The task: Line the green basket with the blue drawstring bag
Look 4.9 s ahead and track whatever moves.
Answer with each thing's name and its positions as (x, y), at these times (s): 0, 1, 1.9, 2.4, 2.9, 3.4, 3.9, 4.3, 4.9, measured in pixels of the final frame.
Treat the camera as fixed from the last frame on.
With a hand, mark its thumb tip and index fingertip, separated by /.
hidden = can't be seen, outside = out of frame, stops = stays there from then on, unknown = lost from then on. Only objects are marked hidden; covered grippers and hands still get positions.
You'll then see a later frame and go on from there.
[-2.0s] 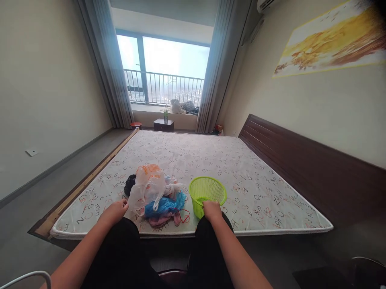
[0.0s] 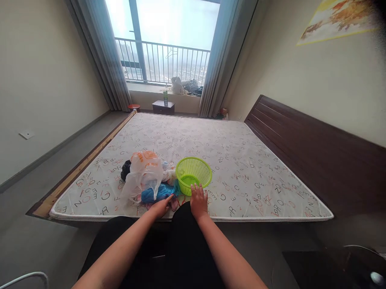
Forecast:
blue drawstring bag: (160, 192) (165, 192) (162, 203) (160, 224) (182, 198) (205, 170) (190, 173) (197, 183) (196, 178)
left hand: (167, 209)/(173, 195) (163, 194)/(164, 198) (147, 202)/(137, 190) (156, 208)/(162, 198) (162, 194)/(162, 182) (180, 164)/(181, 152) (186, 183)/(190, 174) (195, 189)/(197, 184) (179, 164)/(178, 161)
right hand: (193, 196)/(191, 186) (177, 201)/(175, 190) (172, 180)/(169, 179) (165, 214)/(157, 186) (206, 171)/(201, 166) (234, 173)/(233, 171) (210, 181)/(209, 182) (214, 183)/(212, 185) (215, 184)/(219, 178)

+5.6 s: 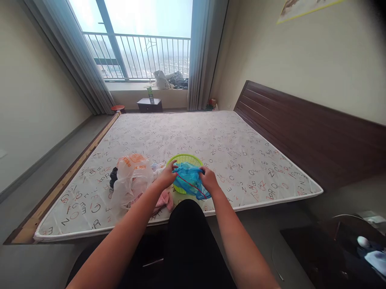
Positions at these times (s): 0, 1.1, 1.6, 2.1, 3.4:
green plastic basket: (185, 172) (185, 172) (173, 184) (156, 199) (162, 193)
blue drawstring bag: (190, 179) (183, 178) (176, 194) (156, 206) (163, 203)
left hand: (179, 171)/(177, 161) (166, 170)/(167, 170) unknown
right hand: (199, 172)/(197, 171) (201, 172)/(199, 170) (198, 185)/(195, 181) (179, 193)/(181, 182) (189, 189)/(188, 187)

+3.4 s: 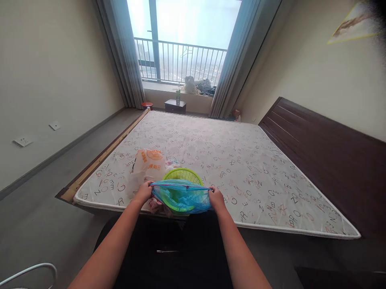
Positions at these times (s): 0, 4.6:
blue drawstring bag: (182, 197) (177, 189)
left hand: (155, 188)/(158, 186) (159, 185)/(157, 177)
right hand: (209, 191)/(207, 189) (194, 189)/(191, 184)

